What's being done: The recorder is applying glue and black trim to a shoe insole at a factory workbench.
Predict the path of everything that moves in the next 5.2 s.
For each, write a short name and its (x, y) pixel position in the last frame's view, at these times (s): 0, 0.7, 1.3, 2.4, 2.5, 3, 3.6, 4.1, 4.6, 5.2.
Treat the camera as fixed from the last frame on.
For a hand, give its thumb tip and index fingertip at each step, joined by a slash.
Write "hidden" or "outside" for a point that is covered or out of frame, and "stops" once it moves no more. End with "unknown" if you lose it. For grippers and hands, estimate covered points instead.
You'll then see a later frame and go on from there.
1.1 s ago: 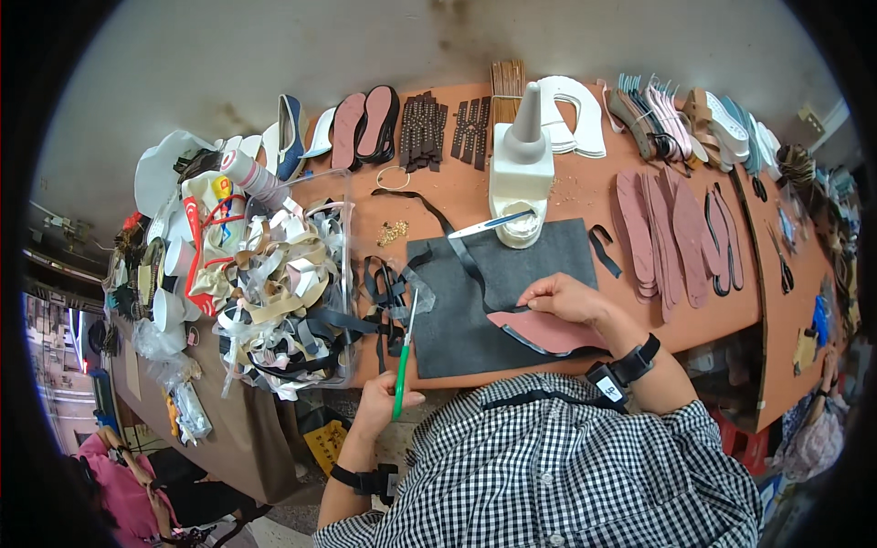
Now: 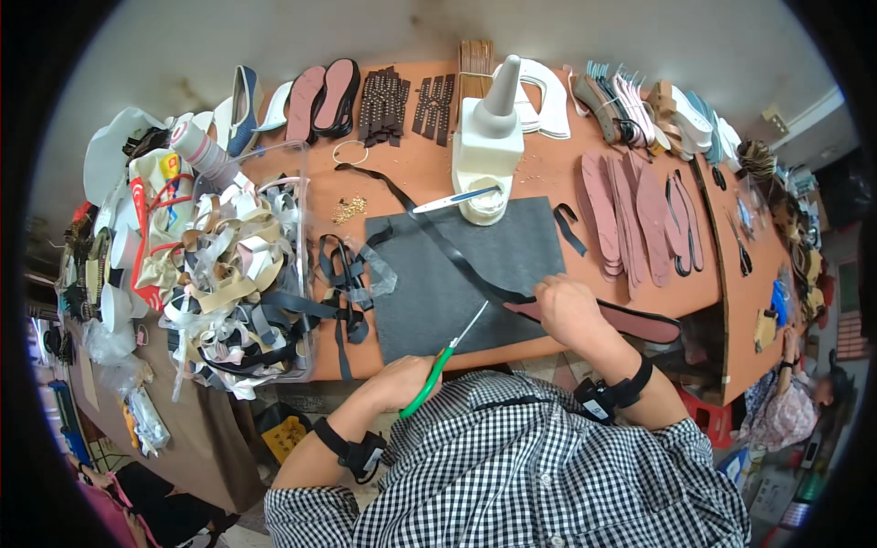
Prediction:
scissors with green and yellow handles: (448, 351) (486, 341) (492, 321) (498, 320) (499, 320) (439, 321) (410, 308) stops
pink insole with black edging: (607, 318) (611, 331) (613, 323) (617, 314) (616, 314) (595, 288) (556, 273) (557, 288) (579, 227) (702, 233)
long black trim strip: (436, 236) (435, 235) (432, 229) (440, 228) (439, 228) (414, 196) stops
left hand: (440, 377)/(423, 384) (471, 367)/(457, 372) (477, 345)/(466, 343) (481, 344)/(470, 341) (481, 346)/(471, 341) (426, 339)/(416, 324) (537, 254)/(534, 248) (549, 267)/(542, 258) (571, 194)/(566, 196) (546, 219)/(544, 216)
right hand: (548, 303)/(546, 301) (547, 306)/(548, 302) (544, 297)/(550, 296) (554, 300)/(551, 296) (553, 300)/(550, 296) (592, 256)/(589, 241) (572, 229)/(562, 223) (574, 244)/(571, 240) (587, 270)/(576, 241) (702, 278)/(703, 264)

